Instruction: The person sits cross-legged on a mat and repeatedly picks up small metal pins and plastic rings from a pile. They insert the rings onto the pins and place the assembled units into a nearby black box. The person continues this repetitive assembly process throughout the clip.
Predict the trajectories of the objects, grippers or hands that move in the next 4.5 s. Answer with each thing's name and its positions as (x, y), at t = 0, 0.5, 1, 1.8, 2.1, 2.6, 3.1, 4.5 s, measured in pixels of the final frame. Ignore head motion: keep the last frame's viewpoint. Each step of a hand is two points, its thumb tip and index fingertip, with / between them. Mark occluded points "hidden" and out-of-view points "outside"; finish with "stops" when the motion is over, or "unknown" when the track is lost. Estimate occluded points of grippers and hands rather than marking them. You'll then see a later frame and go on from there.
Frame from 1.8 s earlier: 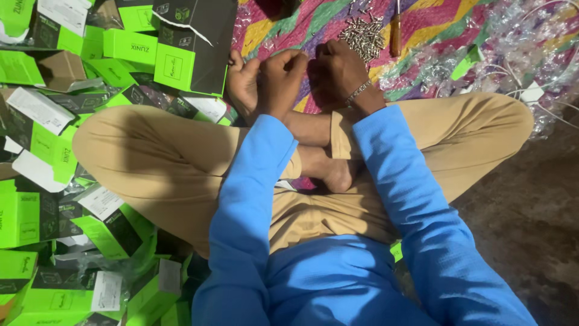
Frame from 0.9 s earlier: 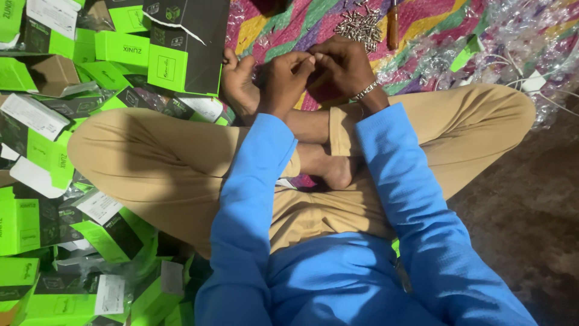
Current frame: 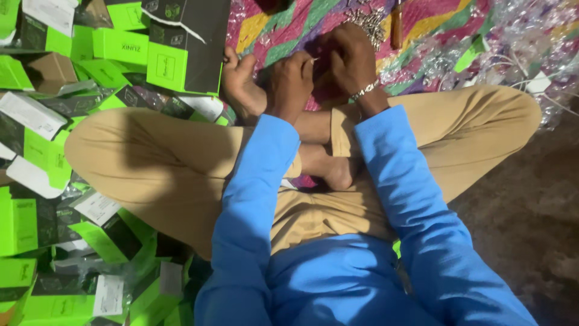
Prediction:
small metal pin: (315, 60) (314, 59) (323, 47) hidden hidden hidden hidden hidden
small metal pin: hidden hidden hidden hidden hidden hidden (307, 66) (316, 51)
left hand: (312, 59)/(310, 59) (312, 60)/(310, 62) (316, 77)/(312, 69) (315, 72)/(311, 71) (318, 78)/(310, 65) (319, 75)/(317, 75) (312, 62)/(308, 58) (315, 55)/(318, 52)
right hand: (335, 56)/(325, 46) (320, 60)/(319, 55) (330, 50)/(328, 44) (320, 71)/(318, 68) (335, 51)/(337, 45) (355, 35)/(359, 29) (318, 58)/(316, 51) (319, 47)/(320, 44)

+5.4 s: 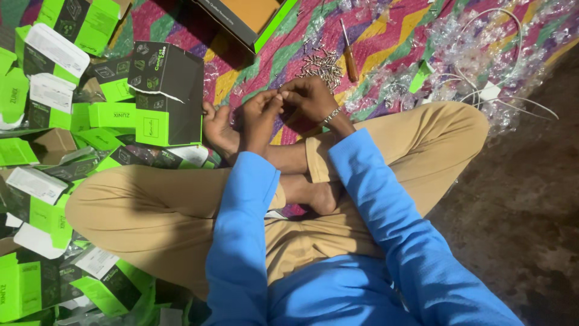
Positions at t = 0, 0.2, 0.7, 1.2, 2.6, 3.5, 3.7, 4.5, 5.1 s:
left hand: (279, 98)/(281, 95) (281, 97)/(282, 96) (278, 99)/(277, 100) (278, 100)/(275, 103) (274, 88)/(281, 85) (274, 93)/(273, 84) (273, 90)/(274, 86) (280, 90)/(282, 96) (286, 94)/(285, 92)
right hand: (284, 95)/(283, 93) (284, 94)/(286, 91) (284, 89)/(290, 97) (285, 87)/(290, 93) (286, 94)/(289, 86) (295, 82)/(294, 79) (295, 96)/(297, 91) (285, 99)/(287, 93) (303, 58)/(303, 45)

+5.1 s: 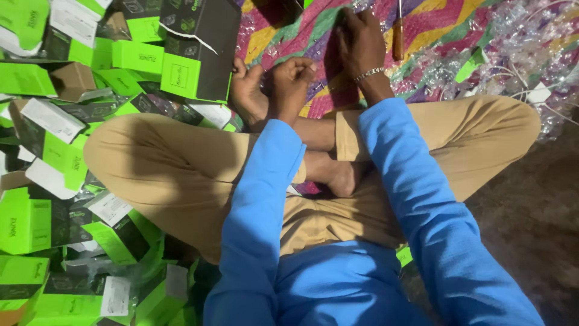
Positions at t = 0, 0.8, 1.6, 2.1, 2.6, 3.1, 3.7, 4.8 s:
small metal pin: hidden hidden hidden hidden (315, 64) (324, 54) (325, 63) hidden
left hand: (315, 66)/(315, 64) (314, 63)/(314, 64) (318, 78)/(318, 77) (301, 63)/(300, 56) (309, 60)/(316, 64) (318, 62)/(322, 67) (324, 71)/(326, 73) (319, 65)/(319, 64)
right hand: (341, 28)/(344, 13) (331, 65)/(324, 56) (349, 47)/(342, 40) (342, 51)/(344, 45) (318, 68)/(314, 58) (329, 55)/(326, 51) (324, 58)/(324, 60) (339, 61)/(331, 55)

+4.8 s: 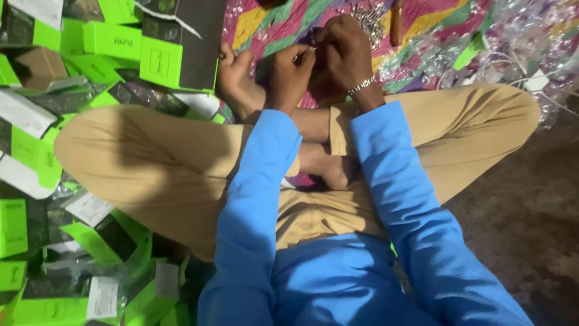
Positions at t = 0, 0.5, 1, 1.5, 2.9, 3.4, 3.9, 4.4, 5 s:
left hand: (312, 50)/(312, 49) (307, 48)/(309, 61) (311, 42)/(313, 57) (307, 38)/(303, 59) (262, 37)/(253, 48) (290, 31)/(297, 43) (283, 41)/(286, 41) (282, 51)/(286, 52) (299, 87)/(293, 86)
right hand: (333, 46)/(325, 39) (316, 44)/(319, 45) (316, 42)/(316, 43) (314, 45)/(315, 46) (313, 28)/(312, 25) (311, 50)/(309, 46) (296, 64)/(293, 35) (293, 74)/(299, 72) (312, 61)/(308, 57)

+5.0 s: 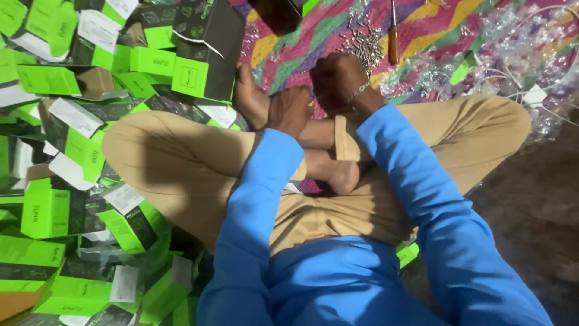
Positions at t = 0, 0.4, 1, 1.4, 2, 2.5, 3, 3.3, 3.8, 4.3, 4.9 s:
left hand: (309, 105)/(304, 103) (309, 101)/(304, 103) (291, 71)/(295, 79) (304, 74)/(298, 72) (316, 82)/(310, 80) (314, 92)/(310, 93) (305, 98)/(304, 103) (309, 100)/(308, 106) (319, 85)/(318, 89) (313, 70)/(318, 75) (319, 76)/(322, 79)
right hand: (321, 81)/(317, 77) (331, 68)/(327, 62) (335, 69)/(331, 66) (334, 70)/(331, 64) (347, 54)/(348, 48) (333, 60)/(333, 55) (319, 81)/(312, 75) (329, 79)/(333, 76) (337, 72)/(337, 67) (319, 82)/(320, 79) (322, 83)/(325, 84)

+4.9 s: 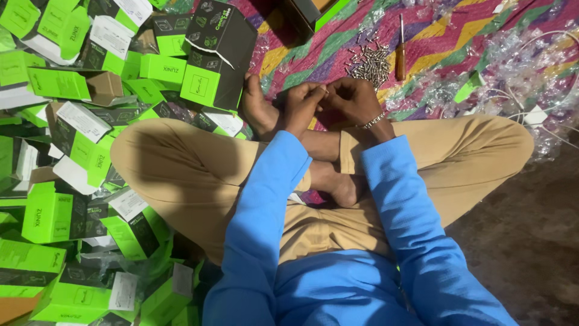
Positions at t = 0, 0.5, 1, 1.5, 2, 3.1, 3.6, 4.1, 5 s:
small metal pin: (326, 91) (324, 90) (324, 90) hidden hidden (310, 88) (310, 91) (307, 90) hidden
left hand: (324, 87)/(327, 90) (319, 84)/(324, 86) (317, 82)/(322, 81) (312, 76)/(317, 77) (312, 81)/(314, 68) (308, 72)/(314, 62) (310, 71)/(318, 57) (303, 69)/(315, 67) (322, 75)/(334, 56)
right hand: (327, 94)/(330, 95) (335, 84)/(337, 84) (332, 77)/(332, 75) (328, 74)/(330, 73) (335, 78)/(333, 54) (332, 77)/(328, 69) (317, 89)/(317, 74) (339, 63)/(341, 53) (342, 68)/(348, 63)

